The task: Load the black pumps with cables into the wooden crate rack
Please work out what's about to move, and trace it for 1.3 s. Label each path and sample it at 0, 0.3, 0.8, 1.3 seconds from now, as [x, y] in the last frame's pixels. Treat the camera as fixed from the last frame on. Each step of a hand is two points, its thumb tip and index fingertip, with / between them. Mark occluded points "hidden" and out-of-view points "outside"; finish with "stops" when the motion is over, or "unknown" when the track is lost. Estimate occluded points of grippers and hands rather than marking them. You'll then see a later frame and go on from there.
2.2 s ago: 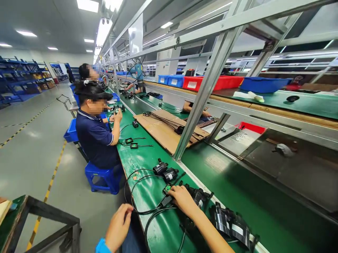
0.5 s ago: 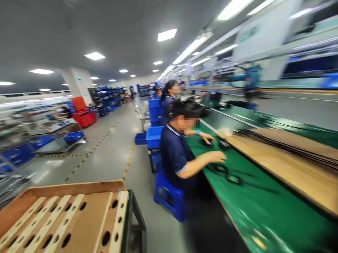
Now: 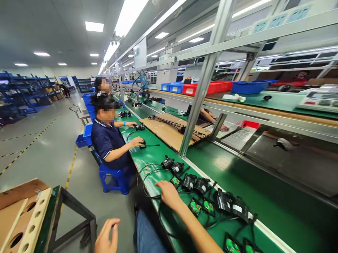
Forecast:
left hand: [116, 226]/[120, 224] [157, 176]/[159, 176] [164, 158]/[163, 156] [175, 159]/[174, 157]
right hand: [162, 194]/[154, 187] [178, 194]/[176, 197] [180, 183]/[172, 180] [176, 188]/[175, 187]

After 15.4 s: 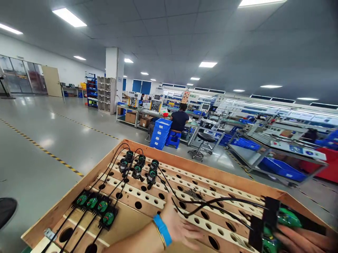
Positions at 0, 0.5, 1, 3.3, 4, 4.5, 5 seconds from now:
pair of black pumps with cables: hidden hidden [152, 171] [150, 161] [154, 161] hidden hidden

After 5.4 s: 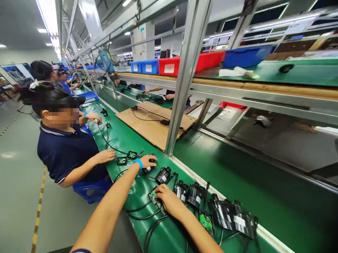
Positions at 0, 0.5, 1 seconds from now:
pair of black pumps with cables: [158, 171] [155, 173] [163, 177]
left hand: [156, 166]/[157, 160] [151, 159]/[153, 160] [167, 175]/[172, 171]
right hand: [162, 199]/[154, 201] [162, 199]/[162, 203] [164, 203]/[164, 204]

